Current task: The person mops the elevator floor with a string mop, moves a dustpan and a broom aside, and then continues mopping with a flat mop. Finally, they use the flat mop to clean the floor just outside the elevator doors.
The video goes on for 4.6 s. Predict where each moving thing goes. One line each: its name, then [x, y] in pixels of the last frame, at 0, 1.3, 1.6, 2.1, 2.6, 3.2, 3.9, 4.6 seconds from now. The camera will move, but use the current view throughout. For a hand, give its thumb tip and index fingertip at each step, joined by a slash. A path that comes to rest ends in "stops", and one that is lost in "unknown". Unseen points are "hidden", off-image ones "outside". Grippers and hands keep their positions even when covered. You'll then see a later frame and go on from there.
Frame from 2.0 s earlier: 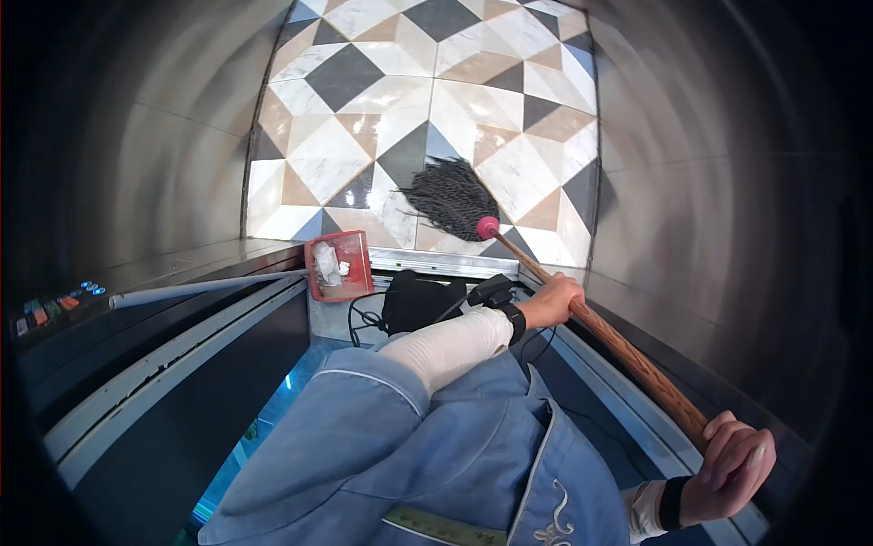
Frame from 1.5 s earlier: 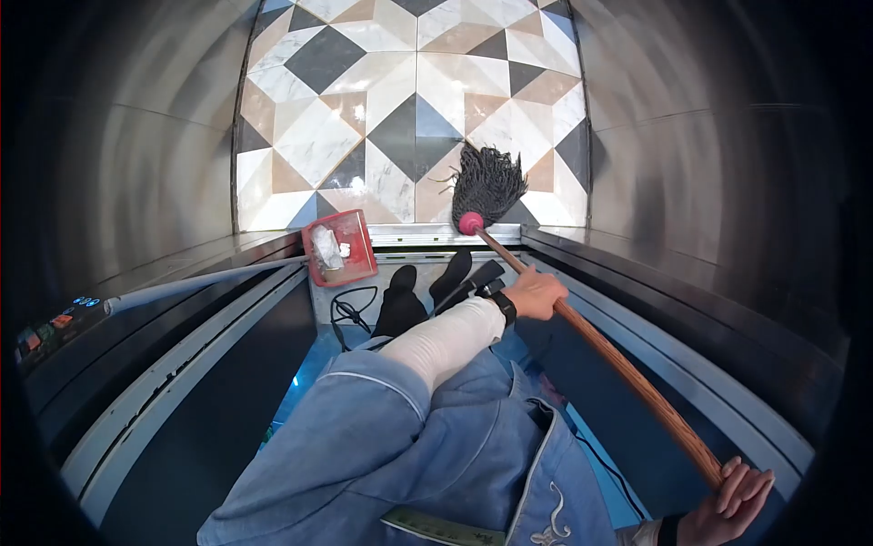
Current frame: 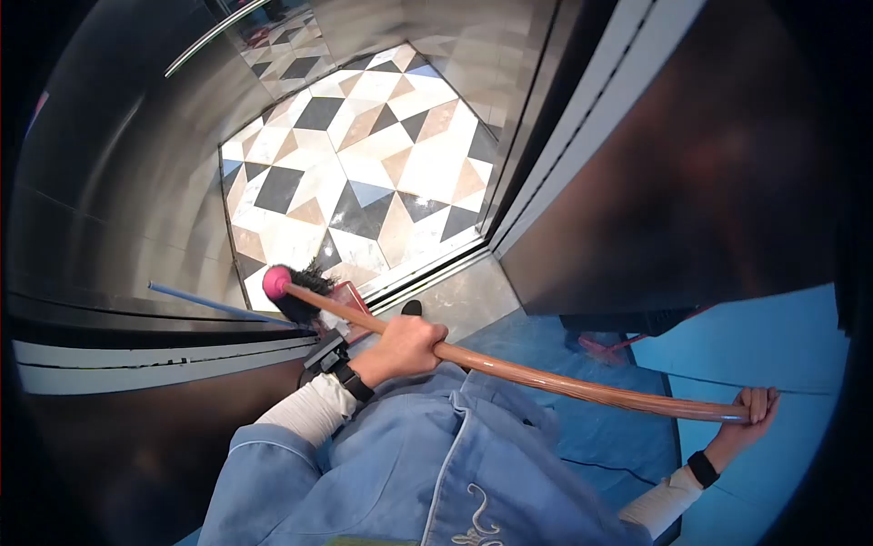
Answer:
string mop with wooden handle: [445, 351] [419, 122] [424, 125] [382, 116] [389, 140] [400, 83] [385, 172] [403, 288]
left hand: [435, 350]/[435, 342] [466, 160]/[462, 152] [485, 177]/[482, 165] [432, 169]/[430, 166] [462, 166]/[457, 162] [482, 98]/[469, 93] [440, 190]/[440, 188] [456, 313]/[450, 309]
right hand: [778, 389]/[769, 402] [394, 70]/[403, 93] [388, 67]/[390, 82] outside outside outside outside/[491, 12] [739, 294]/[728, 296]

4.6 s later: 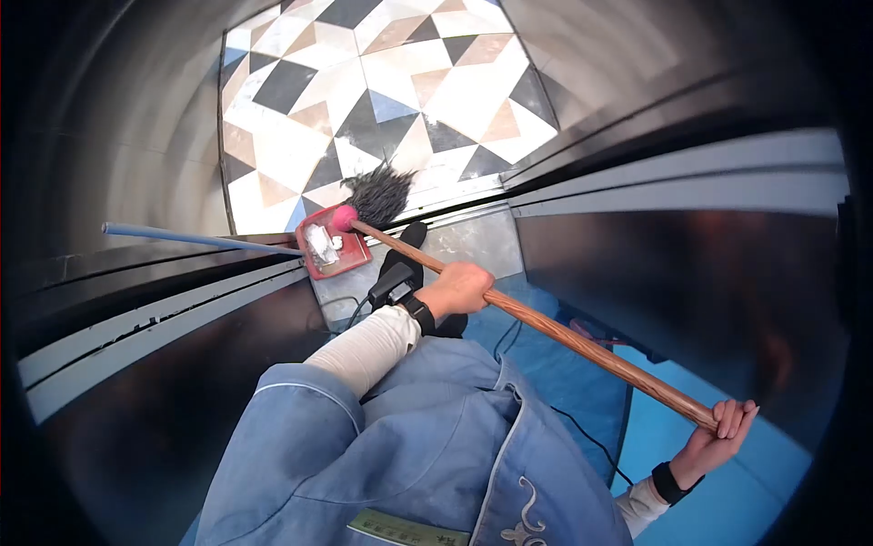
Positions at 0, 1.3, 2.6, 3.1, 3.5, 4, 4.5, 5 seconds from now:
string mop with wooden handle: [439, 268] [515, 256] [403, 150] [407, 213] [463, 314] [470, 303] [458, 246] [435, 221]
left hand: [485, 297]/[479, 291] [508, 278]/[510, 274] [418, 181]/[424, 166] [440, 233]/[441, 227] [489, 327]/[488, 320] [507, 335]/[503, 329] [486, 272]/[485, 267] [465, 242]/[464, 241]
right hand: [754, 409]/[748, 409] [661, 503]/[625, 502] [597, 278]/[583, 289] [727, 350]/[695, 381] [739, 434]/[728, 446] [711, 437]/[706, 443] [688, 381]/[668, 399] [639, 361]/[616, 375]

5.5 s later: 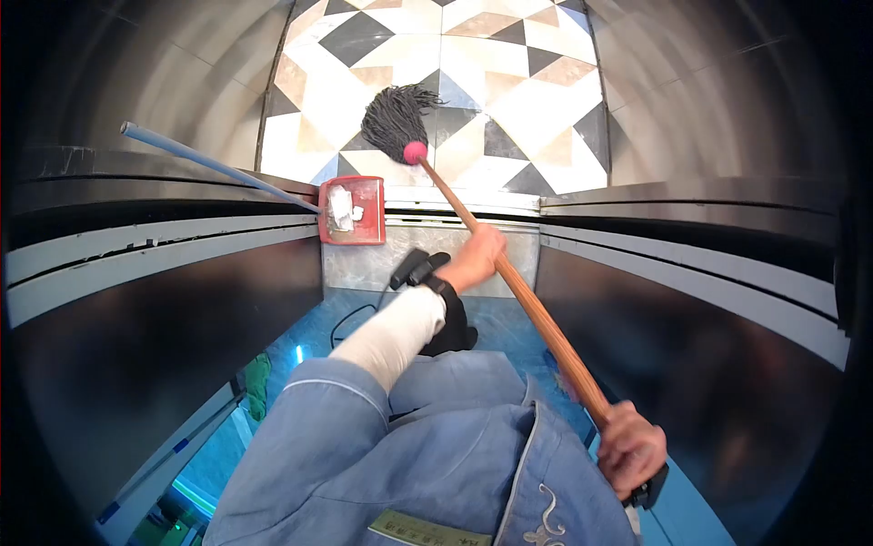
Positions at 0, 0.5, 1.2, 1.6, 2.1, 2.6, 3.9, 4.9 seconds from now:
string mop with wooden handle: [477, 229] [452, 160] [303, 165] [366, 124] [501, 217] [511, 339] [529, 327] [495, 404]
left hand: [498, 250]/[496, 250] [469, 184]/[469, 184] [320, 175]/[319, 175] [414, 143]/[413, 141] [535, 252]/[539, 243] [495, 326]/[494, 319] [524, 336]/[528, 332] [518, 453]/[516, 449]
right hand: [648, 445]/[615, 451] [616, 336]/[592, 342] [413, 136]/[408, 165] [590, 26]/[583, 78] [815, 399]/[784, 427] [702, 531]/[683, 540] [668, 537]/[649, 542] [647, 543]/[644, 543]

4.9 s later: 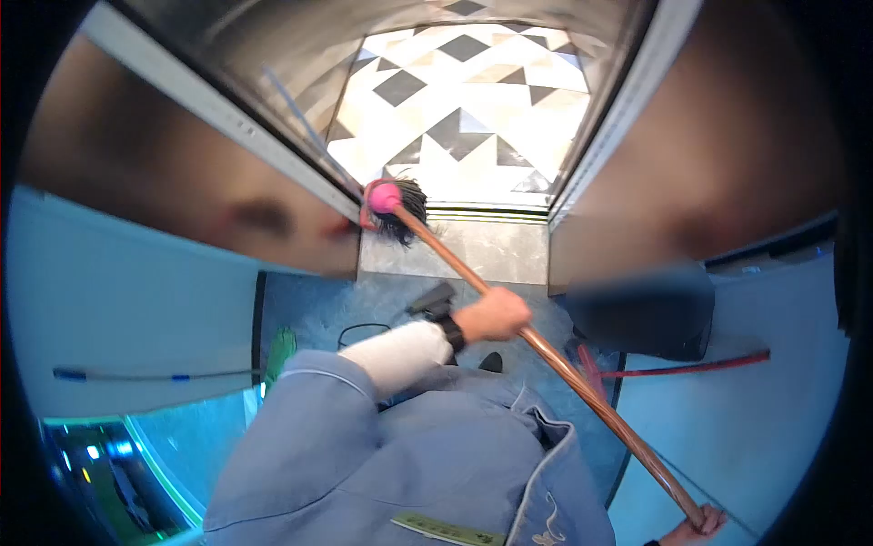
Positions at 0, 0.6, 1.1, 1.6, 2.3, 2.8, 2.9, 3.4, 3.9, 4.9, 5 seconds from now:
string mop with wooden handle: [491, 296] [417, 356] [246, 355] [184, 298] [212, 275] stops
green flat mop with metal handle: [184, 377] [184, 377] [184, 377] [184, 377] [171, 379] [185, 376] [187, 381] [139, 420] [140, 454] [278, 117] [307, 85]
left hand: [513, 328]/[511, 322] [435, 385]/[435, 377] [280, 354]/[277, 350] [177, 283]/[175, 288] [152, 362]/[150, 372] [155, 371]/[157, 372] [163, 375]/[165, 375] [92, 402]/[91, 395] [70, 422]/[66, 406] [205, 43]/[217, 39] [249, 0]/outside

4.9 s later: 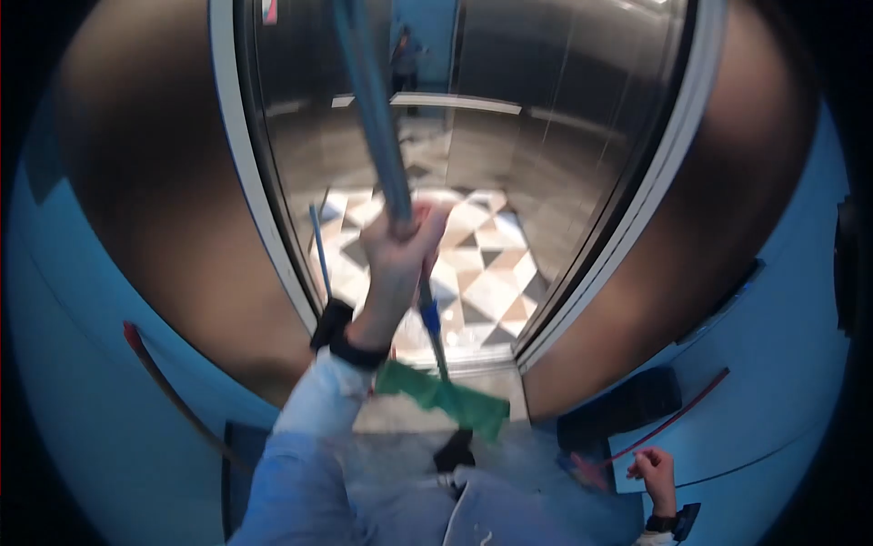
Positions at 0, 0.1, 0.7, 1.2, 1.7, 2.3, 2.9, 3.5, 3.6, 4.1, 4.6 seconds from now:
green flat mop with metal handle: [426, 300] [443, 267] [479, 172] [509, 203] [450, 191] [463, 228] [471, 258] [470, 253] [470, 243] [475, 229] [498, 266]
left hand: [439, 209]/[442, 209] [466, 181]/[465, 183] [514, 134]/[502, 141] [505, 207]/[501, 207] [466, 205]/[465, 206] [474, 257]/[485, 252] [502, 109]/[500, 121] [494, 128]/[488, 132] [491, 120]/[487, 123] [484, 244]/[494, 234] [524, 291]/[522, 291]
right hand: [640, 451]/[636, 454] [650, 419]/[644, 422] [620, 333]/[617, 336] [622, 111]/[622, 102] [571, 172]/[582, 168] [520, 283]/[528, 288] [529, 338]/[532, 344] [525, 320]/[523, 328] [518, 305]/[516, 311] [531, 278]/[532, 280] [567, 295]/[572, 307]

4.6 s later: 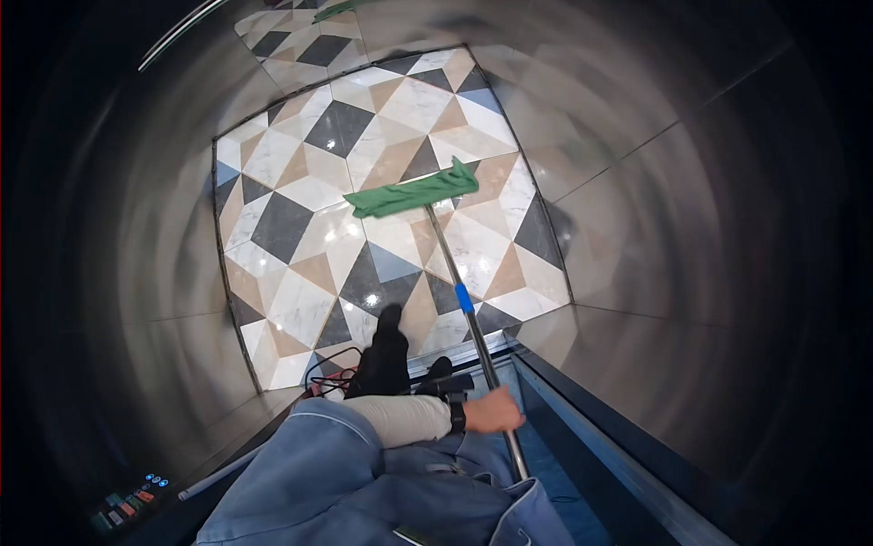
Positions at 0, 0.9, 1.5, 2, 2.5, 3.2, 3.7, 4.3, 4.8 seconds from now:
green flat mop with metal handle: [469, 314] [455, 135] [423, 152] [400, 166] [255, 167] [368, 290] [339, 250] [244, 194] [251, 347]
left hand: [505, 427]/[502, 425] [455, 154]/[461, 151] unknown
right hand: [539, 543]/[553, 516] [486, 249]/[486, 240] unknown

